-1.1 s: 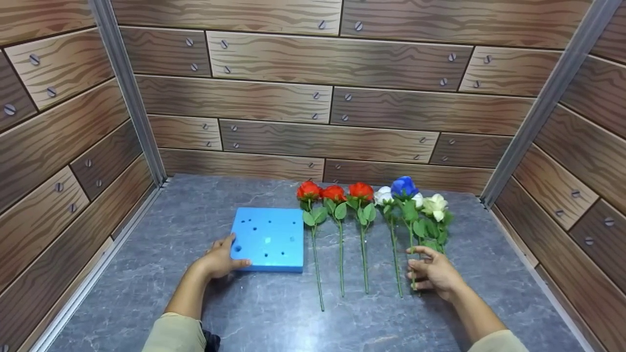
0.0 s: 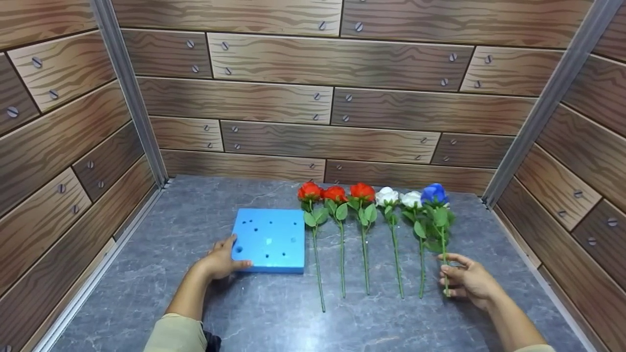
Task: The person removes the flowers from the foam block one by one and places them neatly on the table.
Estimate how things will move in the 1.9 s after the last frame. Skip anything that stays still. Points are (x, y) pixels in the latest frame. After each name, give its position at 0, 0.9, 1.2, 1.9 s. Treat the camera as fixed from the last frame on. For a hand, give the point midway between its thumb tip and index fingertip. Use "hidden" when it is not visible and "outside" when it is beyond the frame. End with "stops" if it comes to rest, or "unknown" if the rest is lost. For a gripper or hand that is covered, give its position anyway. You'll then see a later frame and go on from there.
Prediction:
blue rose with green stem: (443, 235) (478, 234) (480, 239) (474, 244)
right hand: (444, 264) (478, 263) (480, 267) (486, 267)

